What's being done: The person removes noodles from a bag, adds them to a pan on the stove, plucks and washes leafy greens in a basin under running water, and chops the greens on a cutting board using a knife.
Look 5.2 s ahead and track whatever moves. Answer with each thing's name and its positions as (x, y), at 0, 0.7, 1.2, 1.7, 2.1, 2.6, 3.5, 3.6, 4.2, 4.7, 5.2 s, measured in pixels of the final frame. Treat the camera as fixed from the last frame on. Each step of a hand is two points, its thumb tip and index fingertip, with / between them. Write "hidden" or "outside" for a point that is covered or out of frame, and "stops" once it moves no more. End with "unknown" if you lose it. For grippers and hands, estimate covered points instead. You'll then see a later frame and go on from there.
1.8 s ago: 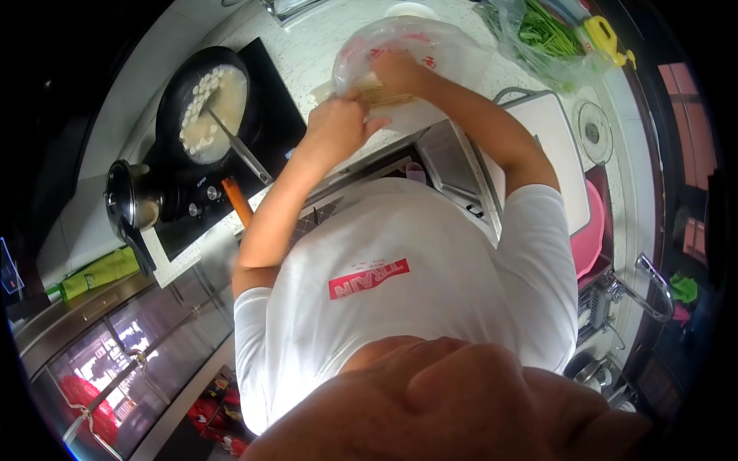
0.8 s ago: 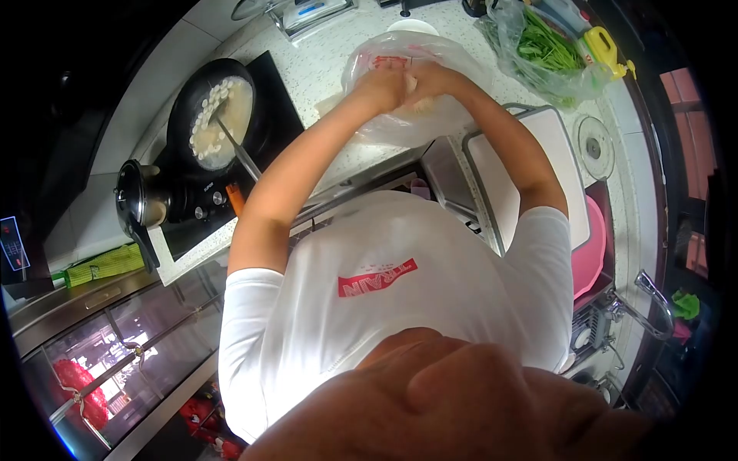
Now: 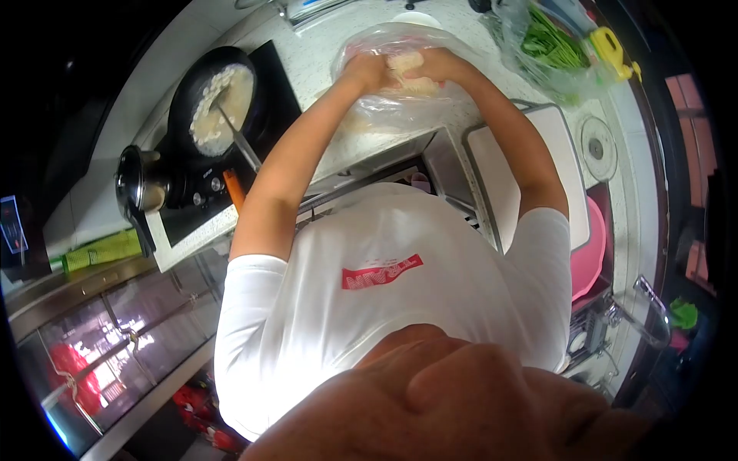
handful of pale noodles: (404, 62) (408, 68) (413, 56) (421, 59) (425, 53) (422, 59) (438, 77) (441, 74) (422, 67) (429, 64) (466, 76)
left hand: (399, 88)/(389, 65) (386, 83)/(386, 67) (407, 79)/(392, 65) (399, 79)/(387, 71) (418, 88)/(409, 61) (407, 79)/(399, 63) (402, 77)/(392, 66) (399, 78)/(388, 67) (412, 94)/(404, 67) (425, 96)/(413, 60) (417, 93)/(403, 77)
right hand: (407, 77)/(413, 63) (403, 70)/(403, 56) (406, 70)/(405, 54) (417, 58)/(425, 49) (412, 58)/(417, 52) (414, 57)/(419, 43) (435, 68)/(441, 64) (438, 66)/(443, 63) (420, 58)/(425, 48) (425, 58)/(431, 47) (462, 67)/(466, 67)

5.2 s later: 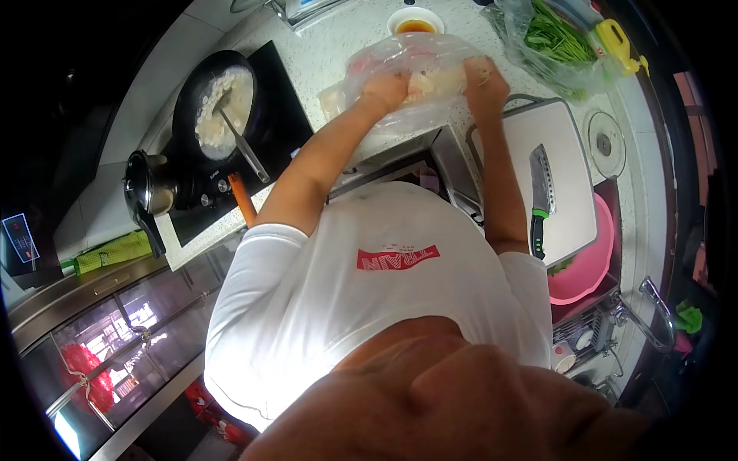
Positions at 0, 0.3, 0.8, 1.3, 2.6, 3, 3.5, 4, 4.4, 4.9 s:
clear plastic bag of noodles: (413, 81) (407, 76) (369, 87) (303, 130) (405, 82) (399, 84) (401, 87) (415, 84) (402, 83) (404, 83)
handful of pale noodles: (468, 73) (462, 54) (427, 47) (206, 85) (215, 136) stops
left hand: (419, 91)/(404, 75) (421, 87)/(408, 66) (360, 41)/(373, 46) (279, 161)/(299, 150) (419, 146)/(396, 132) (395, 115)/(387, 120) (392, 100)/(387, 89) (423, 92)/(413, 84) (424, 94)/(420, 84) (432, 91)/(432, 77)
right hand: (462, 64)/(467, 64) (452, 47)/(458, 46) (401, 39)/(409, 36) (161, 108)/(160, 100) (416, 73)/(416, 71) (403, 76)/(402, 76) (411, 73)/(412, 63) (425, 78)/(431, 76) (424, 75)/(432, 73) (429, 76)/(428, 77)

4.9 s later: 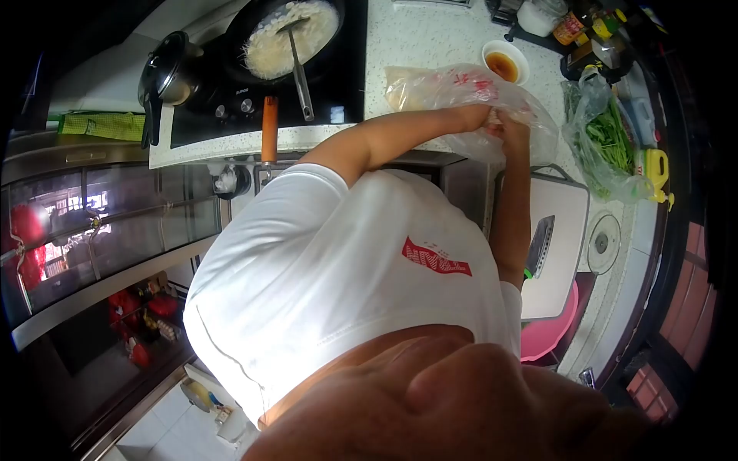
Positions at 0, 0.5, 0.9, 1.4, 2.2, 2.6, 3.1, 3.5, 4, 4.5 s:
clear plastic bag of noodles: (473, 104) (467, 107) (476, 108) (483, 108) (459, 106) (459, 106) (483, 114) (498, 111) (526, 121) (548, 114)
handful of pale noodles: (495, 119) (496, 122) (516, 128) (529, 154) (242, 53) hidden hidden hidden hidden hidden
left hand: (494, 124)/(500, 112) (491, 129)/(493, 116) (495, 122)/(496, 113) (494, 126)/(492, 123) (235, 97)/(247, 89) (243, 24)/(244, 5) (358, 49)/(355, 12) (485, 26)/(472, 26) (589, 15)/(592, 33) (550, 172)/(562, 137)
right hand: (499, 110)/(497, 111) (500, 114)/(497, 115) (503, 117)/(503, 116) (521, 141)/(521, 139) (272, 7)/(285, 1) (261, 10)/(266, 7) (561, 138)/(577, 149) (597, 149)/(592, 139) (487, 107)/(529, 76) (596, 100)/(579, 78)

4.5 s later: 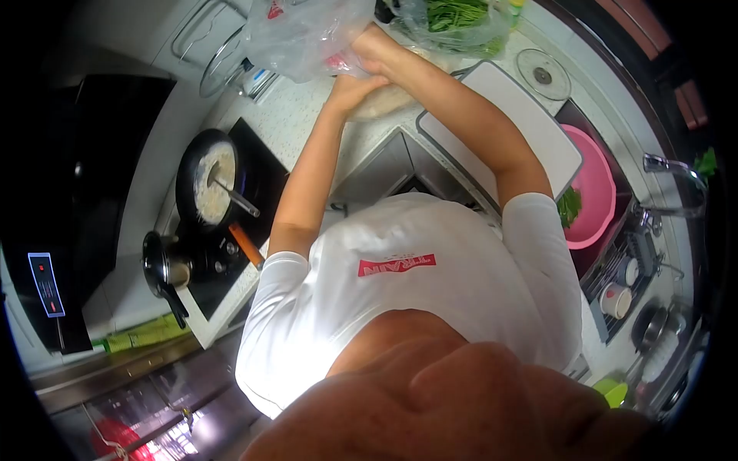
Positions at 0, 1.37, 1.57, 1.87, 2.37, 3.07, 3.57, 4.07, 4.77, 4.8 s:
clear plastic bag of noodles: (346, 58) hidden (412, 32) (458, 27) (454, 66) (461, 85) (464, 99) (513, 149) (548, 239) (559, 250)

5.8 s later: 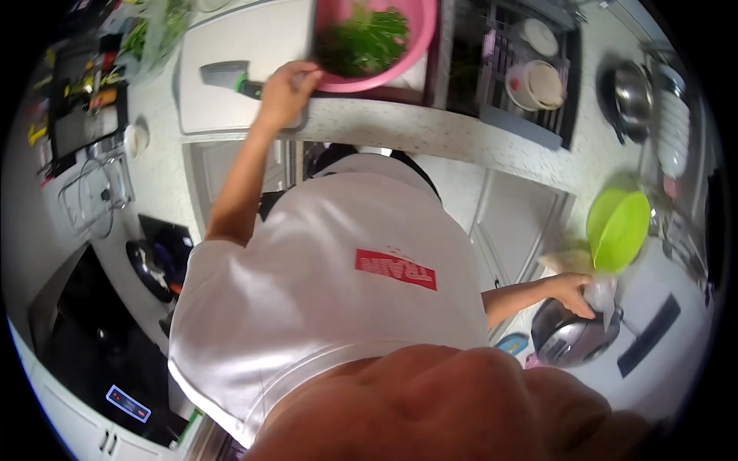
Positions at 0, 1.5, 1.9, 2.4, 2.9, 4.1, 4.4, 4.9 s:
bunch of plucked green leaves: (363, 43) (339, 37) (344, 33) (348, 23) (338, 24) (337, 50) (342, 19) (334, 33)
white cutting board with grey rim: (246, 67) (208, 93) stops
left hand: (320, 75)/(315, 62) (180, 88)/(172, 82) (324, 23)/(331, 28) (332, 26)/(346, 33) (323, 24)/(337, 26) (324, 33)/(345, 34) (320, 13)/(341, 18) (327, 33)/(329, 37)
right hand: (598, 274)/(600, 291) (339, 49)/(349, 28) (366, 14)/(375, 0) (344, 6)/outside (335, 11)/(339, 7) (326, 36)/(334, 35) (346, 17)/(352, 16) (342, 29)/(340, 19)

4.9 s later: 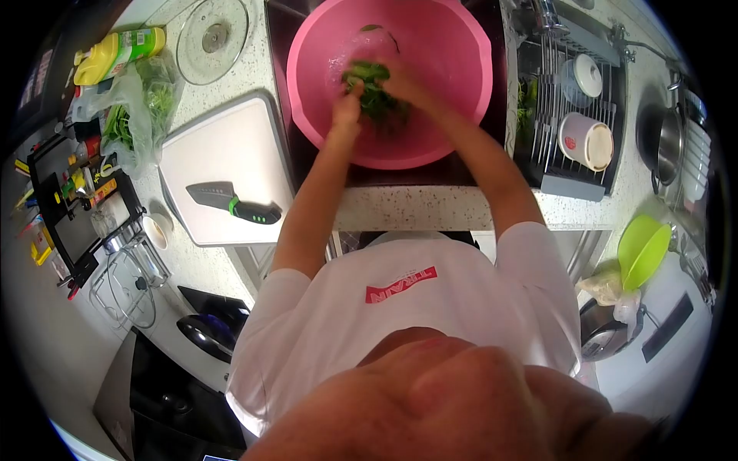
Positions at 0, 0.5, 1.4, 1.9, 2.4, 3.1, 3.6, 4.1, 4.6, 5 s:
bunch of plucked green leaves: (375, 92) (379, 82) (397, 118) (369, 139) (325, 135) (330, 116) (306, 132) (257, 167) stops
small green leaf sprig: hidden hidden hidden hidden hidden hidden (93, 156) (133, 121) (327, 114) (327, 114)
leafy green stalk: hidden hidden hidden hidden hidden hidden hidden hidden (118, 121) (100, 115)
left hand: (358, 83)/(358, 84) (368, 95)/(344, 78) (393, 86)/(387, 90) (364, 104)/(345, 72) (220, 120)/(238, 111) (118, 105)/(117, 96) (106, 136)/(105, 133) (128, 130)/(128, 127) (117, 119)/(116, 119) (108, 121)/(108, 124)
right hand: (378, 81)/(371, 65) (411, 91)/(404, 64) (392, 117)/(390, 98) (382, 105)/(370, 86) (331, 96)/(328, 83) (346, 121)/(349, 110) (303, 122)/(302, 111) (243, 122)/(240, 102) (260, 109)/(257, 91) (261, 130)/(258, 119)

